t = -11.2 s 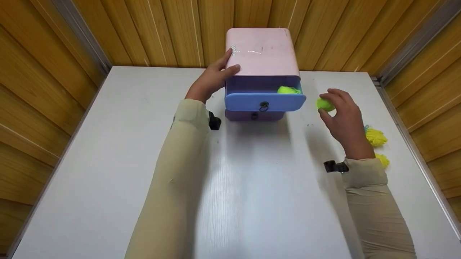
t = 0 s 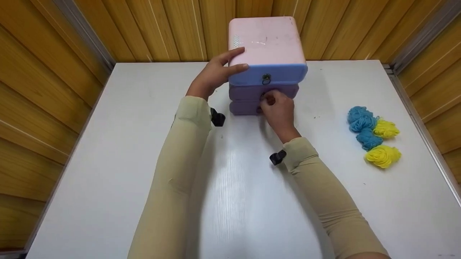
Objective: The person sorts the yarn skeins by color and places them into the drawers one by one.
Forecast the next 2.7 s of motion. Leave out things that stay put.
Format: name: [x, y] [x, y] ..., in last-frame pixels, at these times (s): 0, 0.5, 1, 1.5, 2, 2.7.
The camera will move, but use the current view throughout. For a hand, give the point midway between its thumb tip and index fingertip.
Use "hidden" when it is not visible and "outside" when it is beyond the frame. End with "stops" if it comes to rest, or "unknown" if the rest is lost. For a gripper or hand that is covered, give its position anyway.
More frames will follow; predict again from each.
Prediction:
purple drawer with ring pull: [262, 93] [264, 95] [264, 99] [265, 101] [264, 104] [264, 107]
right hand: [268, 101] [269, 103] [269, 108] [269, 113] [269, 118] [269, 121]

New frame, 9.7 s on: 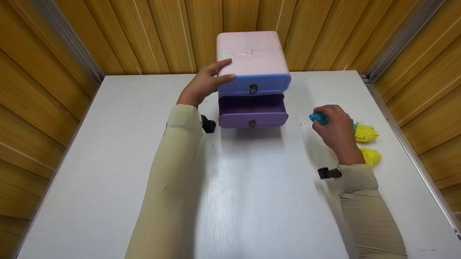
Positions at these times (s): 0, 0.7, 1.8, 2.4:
small teal yarn skein: [320, 118] [310, 112] [299, 105] [289, 102]
right hand: [318, 118] [308, 111] [298, 106] [289, 104]

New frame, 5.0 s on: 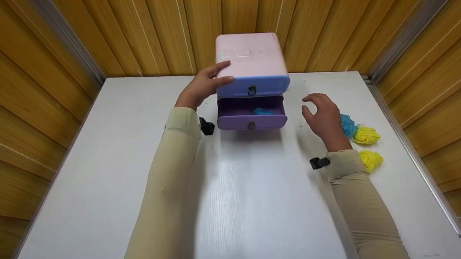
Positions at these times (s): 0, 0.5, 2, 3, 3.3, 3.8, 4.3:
large teal yarn skein: [346, 126] [346, 126] [346, 126] [331, 124] [326, 124] [321, 120] [316, 114]
right hand: [307, 105] [316, 109] [334, 118] [335, 125] [332, 125] [329, 121] [323, 116]

